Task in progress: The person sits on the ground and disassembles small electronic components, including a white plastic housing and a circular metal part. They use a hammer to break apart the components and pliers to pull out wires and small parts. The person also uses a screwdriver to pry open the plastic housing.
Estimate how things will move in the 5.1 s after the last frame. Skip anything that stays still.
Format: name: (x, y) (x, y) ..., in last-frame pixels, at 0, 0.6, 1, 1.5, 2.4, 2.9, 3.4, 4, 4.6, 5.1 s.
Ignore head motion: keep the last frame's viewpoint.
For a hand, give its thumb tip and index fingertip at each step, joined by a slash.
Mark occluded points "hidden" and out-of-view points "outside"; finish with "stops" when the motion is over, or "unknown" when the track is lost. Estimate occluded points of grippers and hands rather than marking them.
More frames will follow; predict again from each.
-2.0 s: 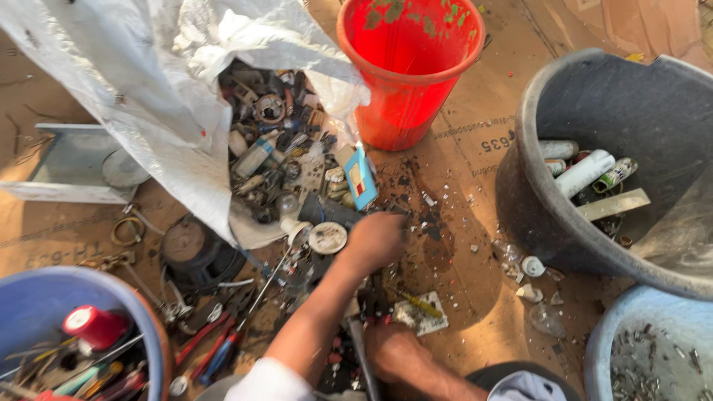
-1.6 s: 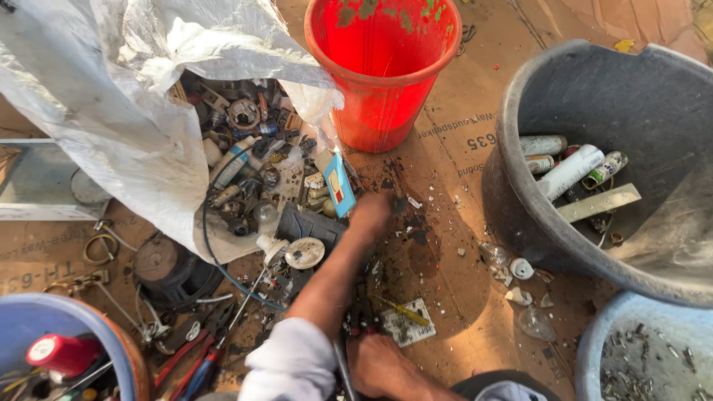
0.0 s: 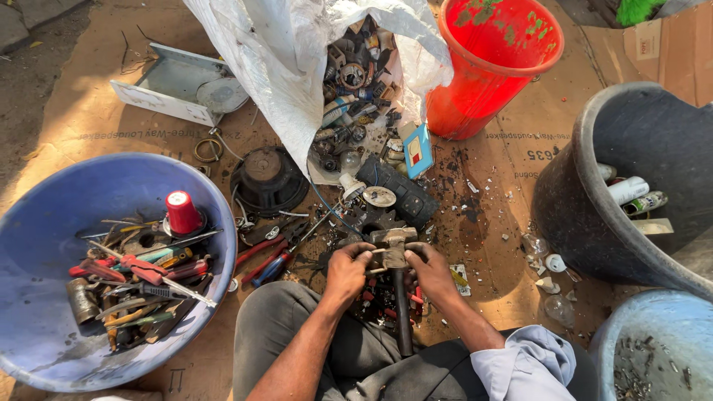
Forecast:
hammer: (399, 283) (431, 258) (431, 285) (435, 292) (429, 294) (430, 296) (425, 294) (426, 294) (464, 246) (433, 245)
metal clamp part with round plate: (392, 258) (350, 247) (359, 249) (362, 248) (366, 253) (355, 231) (361, 230) (361, 229) (377, 239) (378, 244)
left hand: (367, 255)/(372, 251) (344, 249)/(348, 242) (346, 246)/(340, 244) (341, 246)/(334, 243) (287, 201)/(274, 200) (355, 225)/(347, 215) (366, 232)/(372, 223) (366, 232)/(370, 224) (370, 249)/(382, 227) (370, 253)/(387, 230)
right hand: (408, 255)/(404, 252) (416, 269)/(422, 271) (419, 293)/(423, 294) (425, 297)/(427, 299) (420, 295)/(420, 301) (421, 295)/(419, 300) (417, 296)/(416, 303) (415, 295)/(415, 303) (444, 284)/(457, 251) (433, 270)/(441, 260)

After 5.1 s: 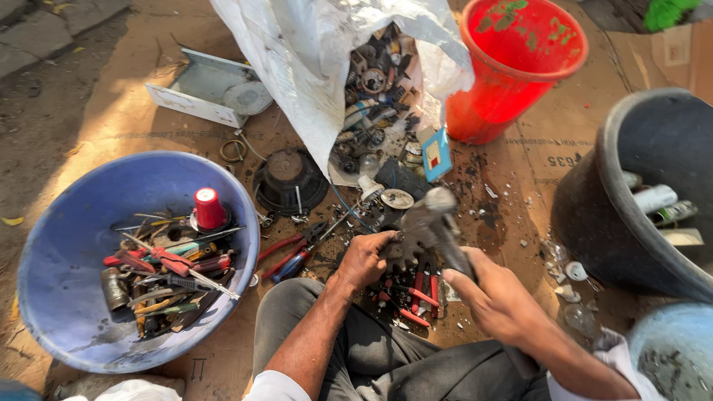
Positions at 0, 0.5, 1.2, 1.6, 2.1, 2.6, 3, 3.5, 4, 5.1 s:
hammer: (448, 245) (441, 244) (451, 258) (459, 278) (453, 272) stops
metal clamp part with round plate: (393, 244) (394, 243) (392, 236) (366, 225) (411, 262) (412, 257) (415, 252) (415, 273) (401, 253) (385, 236)
red-handled pliers: (405, 302) (405, 302) (405, 302) (405, 302) (405, 302) (405, 302) (405, 302) (405, 302) (405, 302) (494, 287)
flat dark metal strip: hidden hidden hidden (354, 214) (386, 238) hidden hidden hidden hidden (376, 281)
left hand: (385, 253)/(402, 230) (384, 252)/(397, 234) (376, 239)/(382, 228) (355, 222)/(355, 225) (386, 240)/(392, 240) (361, 248)/(356, 242) (402, 258)/(398, 261) (409, 264)/(403, 270) (390, 233)/(387, 240) (371, 217)/(376, 218)
right hand: (448, 270)/(457, 261) (439, 264)/(450, 252) (458, 283)/(454, 278) (442, 273)/(445, 281) (404, 274)/(413, 259) (422, 266)/(411, 261) (425, 262)/(417, 258) (415, 274)/(412, 273) (410, 278)/(411, 263) (471, 338)/(471, 320)

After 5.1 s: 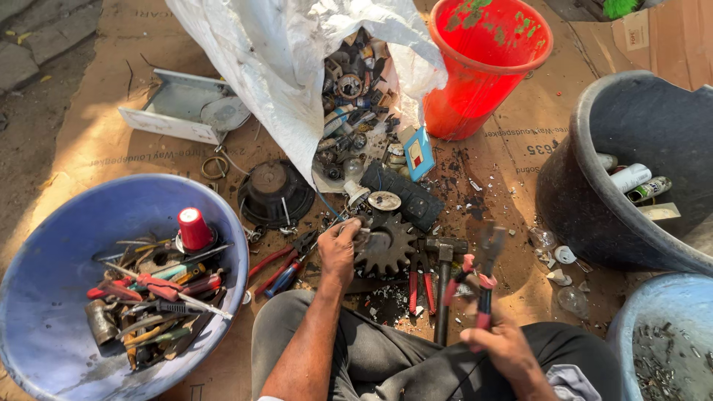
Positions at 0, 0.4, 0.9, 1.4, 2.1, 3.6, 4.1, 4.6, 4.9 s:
metal clamp part with round plate: (371, 239) (369, 234) (372, 238) (375, 245) (377, 250) (370, 242) (378, 235) (409, 268) (420, 269)
red-handled pliers: (479, 278) (398, 287) (396, 289) (396, 288) (398, 290) (396, 288) (402, 289) (414, 312) (414, 312)
left hand: (355, 222)/(360, 222) (344, 219)/(351, 225) (350, 221)/(356, 231) (361, 225)/(360, 243) (366, 229)/(370, 236) (345, 226)/(350, 232) (349, 230)/(359, 235) (387, 247)/(402, 251) (403, 275)/(411, 251)
right hand: (462, 331)/(461, 313) (412, 333)/(401, 306) (417, 335)/(402, 302) (415, 331)/(404, 301) (415, 332)/(407, 323) (422, 324)/(403, 289) (416, 317)/(419, 303) (417, 280)/(421, 271) (429, 273)/(427, 275)

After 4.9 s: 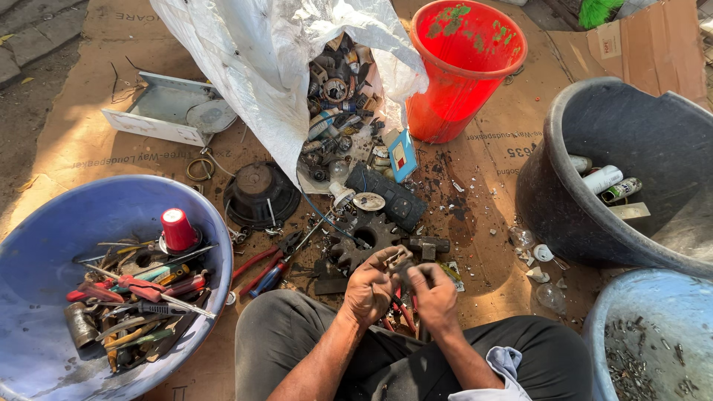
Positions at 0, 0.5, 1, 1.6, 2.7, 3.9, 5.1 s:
metal clamp part with round plate: (403, 267) (400, 270) (409, 263) (406, 271) (414, 277) (485, 269) (409, 261)
left hand: (387, 273)/(394, 250) (380, 266)/(396, 251) (377, 255)/(395, 241) (384, 253)/(390, 248) (374, 251)/(385, 262) (378, 272)/(383, 259) (380, 257)/(387, 250)
right hand: (412, 271)/(411, 273) (402, 284)/(408, 272) (417, 275)/(417, 260) (407, 278)/(402, 270) (416, 274)/(410, 266) (500, 243)/(479, 247) (414, 268)/(413, 251)

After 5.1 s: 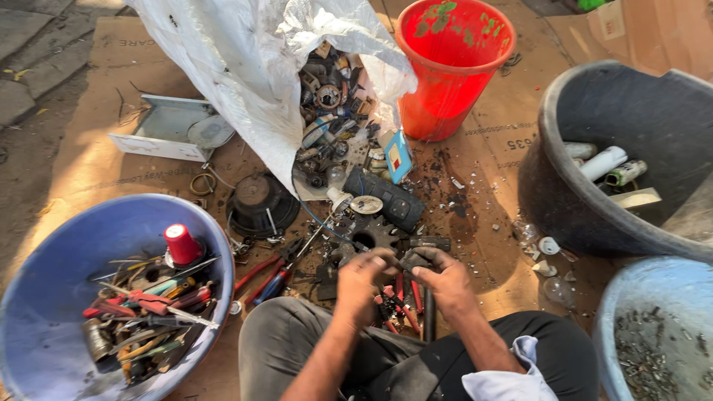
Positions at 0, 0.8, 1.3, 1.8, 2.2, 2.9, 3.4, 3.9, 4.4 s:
metal clamp part with round plate: (410, 264) (406, 274) (407, 276) (401, 273) (402, 273) (401, 276) (401, 284) (401, 287) (399, 278)
left hand: (380, 262)/(387, 254) (394, 272)/(403, 265) (395, 270)/(402, 265) (394, 273)/(397, 272) (391, 270)/(397, 268) (393, 271)/(399, 266) (396, 277)/(402, 274) (398, 282)/(401, 279) (392, 276)/(392, 270)
right hand: (415, 271)/(414, 254) (410, 270)/(408, 260) (413, 268)/(412, 256) (406, 272)/(404, 267) (404, 275)/(406, 264) (407, 275)/(403, 269) (408, 279)/(404, 276) (407, 279)/(404, 277) (405, 273)/(400, 270)

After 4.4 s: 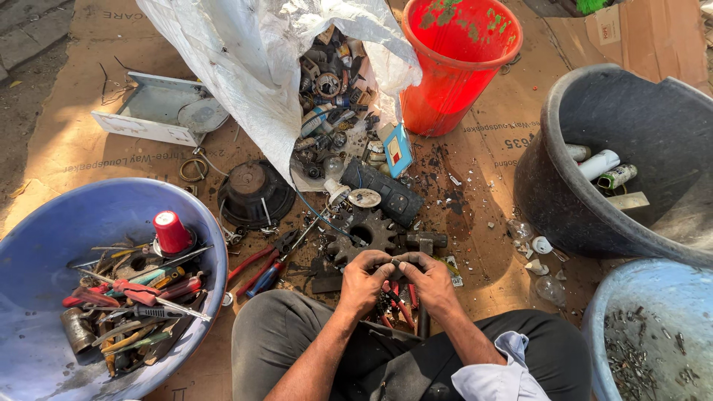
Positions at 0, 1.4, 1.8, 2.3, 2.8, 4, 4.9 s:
hammer: (424, 274) (426, 270) (431, 261) (364, 252) (370, 245) (396, 251) (418, 245)
metal clamp part with round plate: (397, 268) (339, 250) (341, 244) (336, 244) (340, 244) (359, 254) (361, 255)
left hand: (390, 266)/(389, 261) (336, 256)/(326, 251) (338, 249)/(327, 246) (331, 246)/(327, 243) (334, 246)/(327, 244) (351, 258)/(349, 250) (353, 253)/(351, 246)
right hand: (402, 265)/(397, 261) (420, 281)/(434, 267) (424, 266)/(425, 267) (367, 269)/(374, 255) (371, 263)/(385, 269) (381, 264)/(388, 236) (390, 256)/(385, 250)

